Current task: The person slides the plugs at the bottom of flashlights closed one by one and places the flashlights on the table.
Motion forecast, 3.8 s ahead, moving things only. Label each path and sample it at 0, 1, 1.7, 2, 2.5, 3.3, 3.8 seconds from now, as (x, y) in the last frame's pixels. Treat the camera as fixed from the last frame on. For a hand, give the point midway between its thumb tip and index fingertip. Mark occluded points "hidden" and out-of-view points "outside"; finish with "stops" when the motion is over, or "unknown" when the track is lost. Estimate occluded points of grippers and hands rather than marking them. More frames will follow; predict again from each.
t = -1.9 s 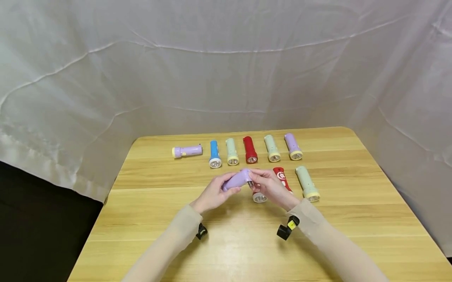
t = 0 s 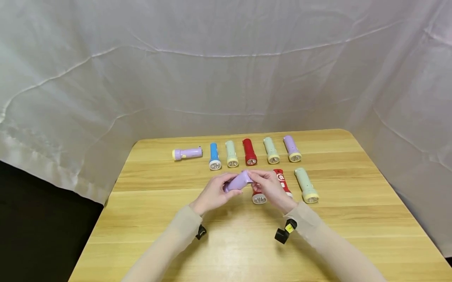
right hand: (248, 173) (249, 172) (248, 173) (251, 169) (259, 166) (269, 167) (270, 168)

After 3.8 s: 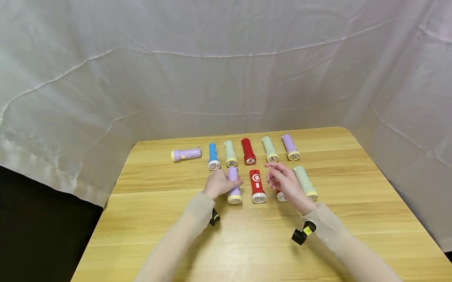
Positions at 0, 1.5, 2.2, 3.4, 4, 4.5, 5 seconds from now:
left hand: (238, 184) (236, 189) (237, 189) (196, 158) (190, 163) (190, 164) (195, 160)
right hand: (268, 167) (266, 169) (265, 169) (255, 177) stops

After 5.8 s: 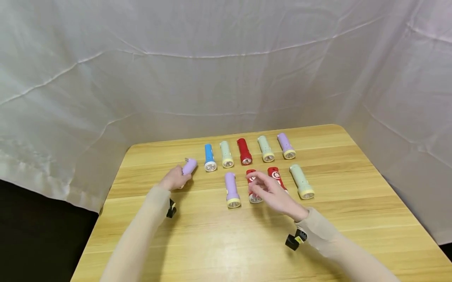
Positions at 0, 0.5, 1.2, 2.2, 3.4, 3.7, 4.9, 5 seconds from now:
purple flashlight with yellow rim: (186, 170) (194, 171) (217, 172) (224, 180) (231, 182) (232, 185) (232, 177) (231, 177)
left hand: (189, 175) (201, 171) (223, 175) (231, 179) (240, 184) (239, 186) (237, 179) (237, 179)
right hand: (249, 182) (249, 183) (249, 179) (250, 173) (240, 173) (241, 176) (244, 170) (243, 169)

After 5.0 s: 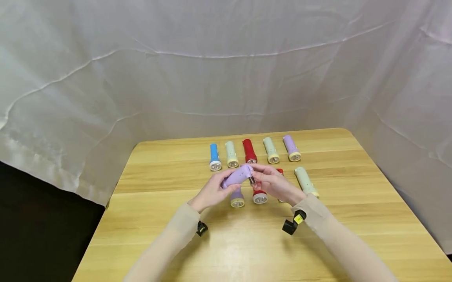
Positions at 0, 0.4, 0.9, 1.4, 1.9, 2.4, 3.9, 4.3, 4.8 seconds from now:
purple flashlight with yellow rim: (237, 177) (237, 177) (237, 176) (240, 179) (239, 180) (239, 179) (242, 180) (242, 178) (243, 186)
left hand: (242, 179) (243, 178) (244, 178) (245, 179) (244, 181) (244, 181) (248, 181) (248, 181) (250, 189)

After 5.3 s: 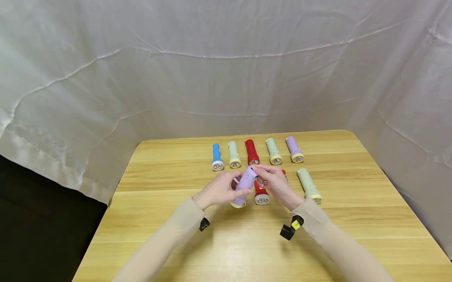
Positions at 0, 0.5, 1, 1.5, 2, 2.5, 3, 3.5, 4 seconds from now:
purple flashlight with yellow rim: (244, 186) (231, 177) (217, 177) (218, 185) (220, 189) stops
left hand: (251, 186) (237, 176) (223, 177) (222, 185) (224, 188) (222, 188) (221, 190) (222, 192) (215, 181)
right hand: (253, 168) (265, 166) (277, 168) (279, 171) (277, 173) (275, 174) (275, 174) (277, 174) (295, 170)

